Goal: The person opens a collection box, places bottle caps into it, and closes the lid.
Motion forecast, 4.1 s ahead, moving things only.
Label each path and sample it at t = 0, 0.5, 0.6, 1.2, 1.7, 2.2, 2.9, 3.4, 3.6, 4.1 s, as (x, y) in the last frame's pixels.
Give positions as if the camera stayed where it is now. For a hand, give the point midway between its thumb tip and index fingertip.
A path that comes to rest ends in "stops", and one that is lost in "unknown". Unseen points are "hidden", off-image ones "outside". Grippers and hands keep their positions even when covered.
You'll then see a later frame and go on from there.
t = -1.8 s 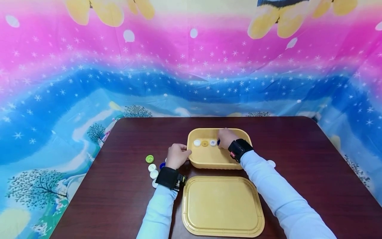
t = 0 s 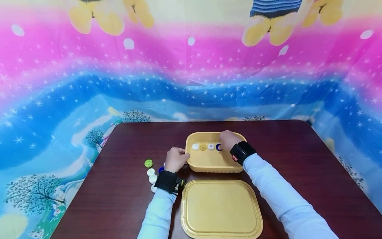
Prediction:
white bottle cap: (267, 166) (267, 166) (267, 166) (267, 166) (267, 166) (267, 166) (267, 165) (266, 164) (266, 164) (265, 154)
right hand: (219, 148) (224, 139) (226, 137) (243, 135) (262, 144) (266, 157) (264, 163) (263, 165) (263, 165) (262, 154)

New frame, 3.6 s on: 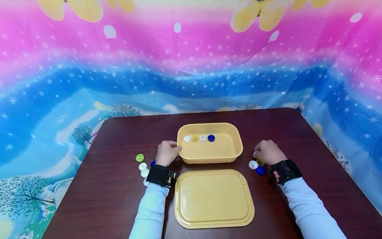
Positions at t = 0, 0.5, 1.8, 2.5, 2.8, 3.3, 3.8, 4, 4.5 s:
white bottle cap: (257, 153) (256, 144) (218, 128) (216, 132) hidden hidden hidden hidden (219, 138)
right hand: (254, 155) (253, 145) (217, 133) (219, 136) (218, 139) (217, 139) (216, 139) (217, 138) (220, 133)

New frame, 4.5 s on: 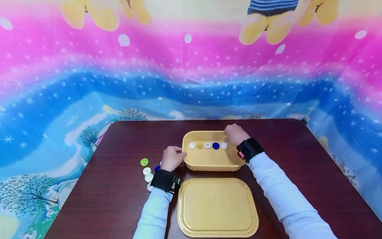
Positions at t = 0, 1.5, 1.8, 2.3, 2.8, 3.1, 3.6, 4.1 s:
yellow bottle cap: (265, 171) (265, 171) (265, 171) (265, 170) (265, 170) (265, 169) (265, 163) (258, 149)
right hand: (225, 140) (268, 161) (268, 167) (264, 171) (264, 172) (263, 172) (264, 165) (257, 151)

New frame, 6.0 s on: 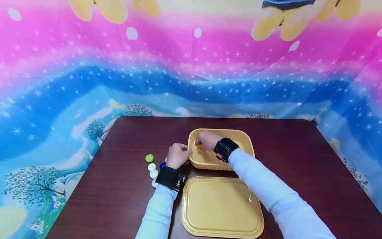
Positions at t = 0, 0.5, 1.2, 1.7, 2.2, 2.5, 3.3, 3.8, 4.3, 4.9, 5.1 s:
yellow bottle cap: (199, 145) (196, 152) stops
right hand: (198, 149) (198, 153) (198, 153) (197, 153) (197, 152) (202, 147) (245, 141) (263, 153) (263, 168) (261, 174) (261, 174)

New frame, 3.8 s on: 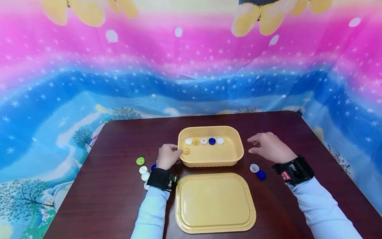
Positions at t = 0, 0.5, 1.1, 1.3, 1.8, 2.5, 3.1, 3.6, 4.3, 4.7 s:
white bottle cap: (254, 168) (254, 168) (254, 168) (254, 167) (255, 159) (242, 138) (222, 133) (208, 134) (194, 144) hidden
right hand: (250, 146) (252, 161) (250, 167) (250, 168) (251, 160) (238, 140) (219, 136) (204, 138) (196, 147) (195, 149)

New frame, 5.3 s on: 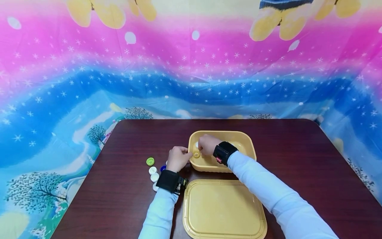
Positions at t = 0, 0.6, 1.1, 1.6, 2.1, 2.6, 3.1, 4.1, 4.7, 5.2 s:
right hand: (204, 152) (204, 153) (205, 152) (212, 147) (232, 143) (253, 149) (263, 155) (272, 179) (271, 186) (271, 185)

